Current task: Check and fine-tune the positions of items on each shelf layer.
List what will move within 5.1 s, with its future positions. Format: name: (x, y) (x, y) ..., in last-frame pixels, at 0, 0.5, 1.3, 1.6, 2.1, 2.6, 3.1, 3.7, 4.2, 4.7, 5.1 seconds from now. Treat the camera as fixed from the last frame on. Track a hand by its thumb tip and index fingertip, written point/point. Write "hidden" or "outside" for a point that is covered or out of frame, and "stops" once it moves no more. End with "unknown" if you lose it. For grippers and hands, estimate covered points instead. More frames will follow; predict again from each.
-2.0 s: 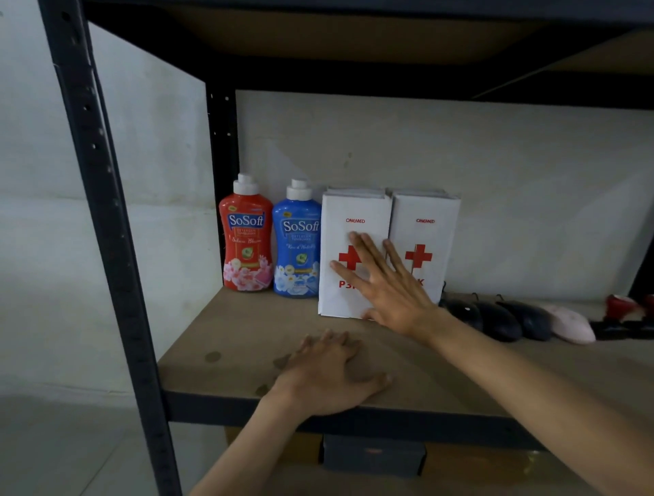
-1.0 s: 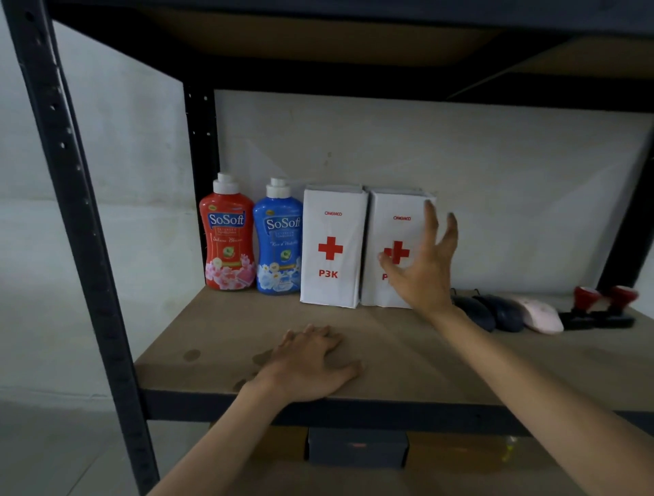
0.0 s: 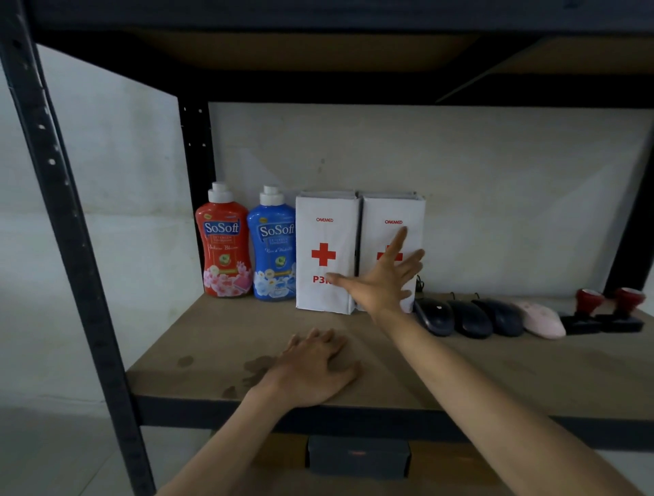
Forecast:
black computer mouse: (470, 318) (470, 318) (470, 318) (470, 318) (468, 317) (465, 316) (463, 315) (457, 307) stops
dark navy computer mouse: (501, 317) (501, 317) (501, 317) (501, 317) (501, 317) (501, 317) (497, 316) (492, 314) (490, 307) stops
pink computer mouse: (540, 319) (540, 319) (540, 319) (540, 319) (540, 319) (540, 319) hidden hidden hidden (529, 315) (528, 307)
left hand: (363, 362)/(348, 333) (364, 364)/(348, 335) (365, 364)/(348, 336) (402, 370)/(378, 338) (467, 387)/(436, 344) (470, 386)/(438, 342) (510, 388)/(466, 342) (515, 388)/(473, 340) (539, 392)/(494, 342) (559, 395)/(511, 346) (560, 395)/(511, 345)
right hand: (326, 275)/(407, 229) (338, 277)/(402, 227) (350, 278)/(407, 236) (414, 274)/(421, 263) (436, 324)/(432, 301) (436, 314)/(432, 291) (478, 330)/(480, 313) (499, 328)/(490, 298) (503, 318)/(493, 293) (546, 324)/(530, 295) (541, 314)/(532, 298)

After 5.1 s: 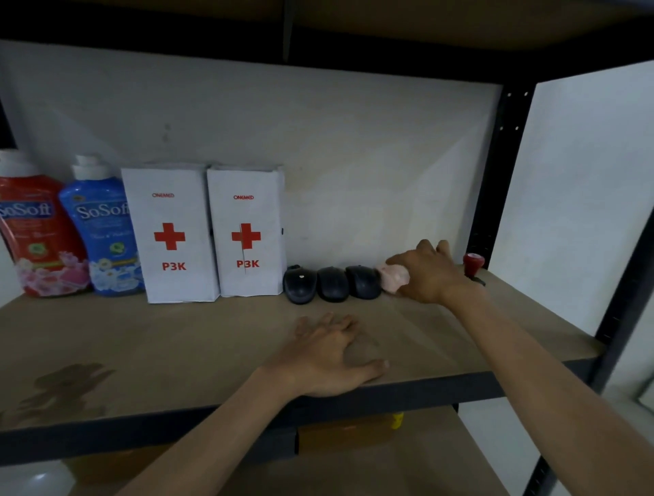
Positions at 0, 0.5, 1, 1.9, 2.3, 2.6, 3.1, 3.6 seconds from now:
red-handled rubber stamp: (435, 278) (434, 280) (424, 271) (425, 270) (425, 270) (425, 270) hidden hidden
red-handled rubber stamp: (471, 269) (471, 269) (471, 269) (459, 269) (457, 268) hidden hidden hidden
left hand: (387, 362)/(363, 317) (430, 359)/(402, 315) (431, 358)/(406, 315) (432, 359)/(406, 316) (431, 358)/(406, 315) (408, 332)/(398, 303) outside unknown
right hand: (397, 283)/(392, 269) (433, 295)/(422, 258) (424, 283)/(414, 246) (450, 288)/(469, 263) (452, 282)/(473, 261) (419, 252)/(427, 256) outside unknown

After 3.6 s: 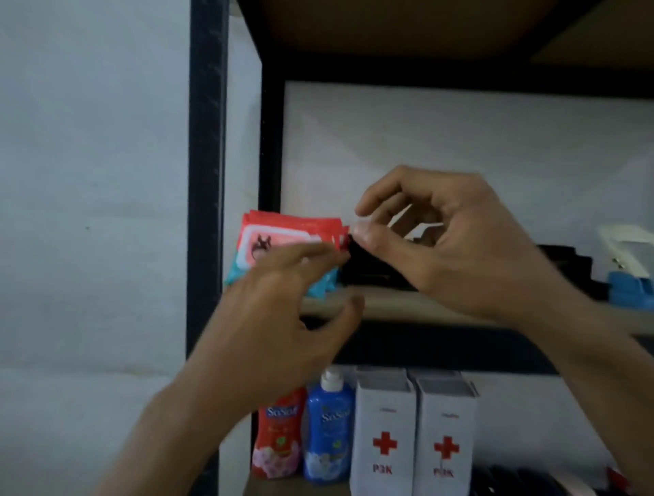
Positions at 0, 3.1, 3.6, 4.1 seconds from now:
red and teal wet wipes pack: (286, 251) hidden hidden (294, 285)
left hand: (363, 299)/(351, 247) (350, 305)/(344, 294) stops

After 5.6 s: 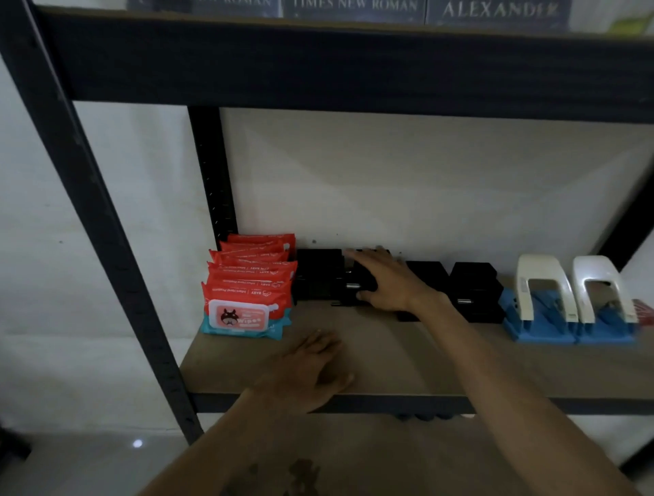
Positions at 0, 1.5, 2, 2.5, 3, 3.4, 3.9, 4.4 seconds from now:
blue and cream hole punch: (541, 301) (533, 292) (517, 297) (503, 281) (511, 277) (517, 274) stops
blue and cream hole punch: (603, 301) (603, 301) (603, 301) (603, 301) (603, 301) (586, 299) (561, 277) (555, 282)
small red staples box: (644, 313) (644, 313) (644, 313) (644, 313) (644, 313) (644, 313) (644, 313) (624, 313)
left hand: (350, 375)/(343, 335) (457, 375)/(435, 337) (511, 365)/(480, 329) (516, 358)/(485, 324) (518, 359)/(487, 325) (585, 370)/(543, 330) (591, 370)/(550, 330) (587, 368)/(550, 330)
right hand: (356, 295)/(347, 248) (497, 306)/(492, 277) (531, 337)/(533, 287) (518, 319)/(520, 280) (526, 308)/(530, 266) (587, 342)/(588, 270) (561, 315)/(563, 252) (631, 327)/(631, 311)

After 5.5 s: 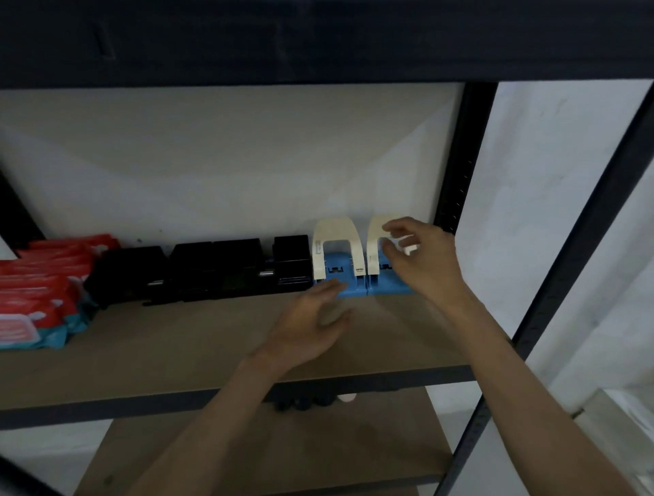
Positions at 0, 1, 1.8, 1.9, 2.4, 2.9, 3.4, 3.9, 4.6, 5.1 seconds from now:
left hand: (354, 313)/(348, 280) outside outside outside outside outside outside outside outside outside
right hand: (384, 239)/(383, 229) outside outside outside outside (17, 16)/outside outside (112, 16)/outside outside outside

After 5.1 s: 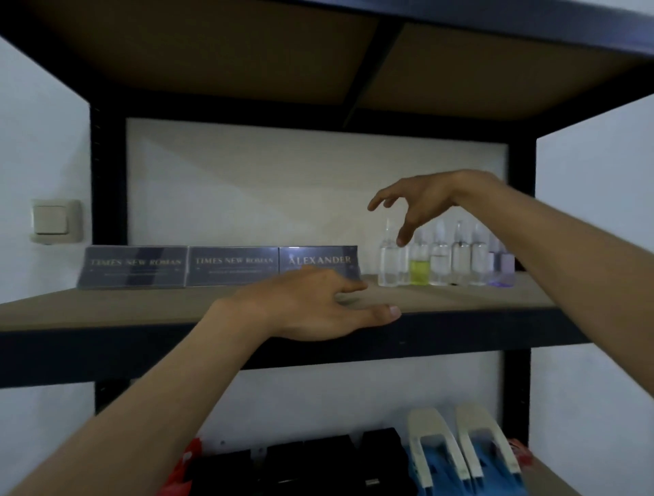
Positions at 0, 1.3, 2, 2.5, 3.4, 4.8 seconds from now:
small clear spray bottle: (388, 258) (370, 255) stops
small clear spray bottle: (403, 260) (403, 260) (399, 257) (392, 256) stops
left hand: (405, 307)/(378, 289) (435, 305)/(397, 290) (449, 301)/(411, 296) stops
right hand: (396, 244)/(370, 209) (368, 245)/(360, 222) (395, 246)/(388, 218) (386, 244)/(389, 223) stops

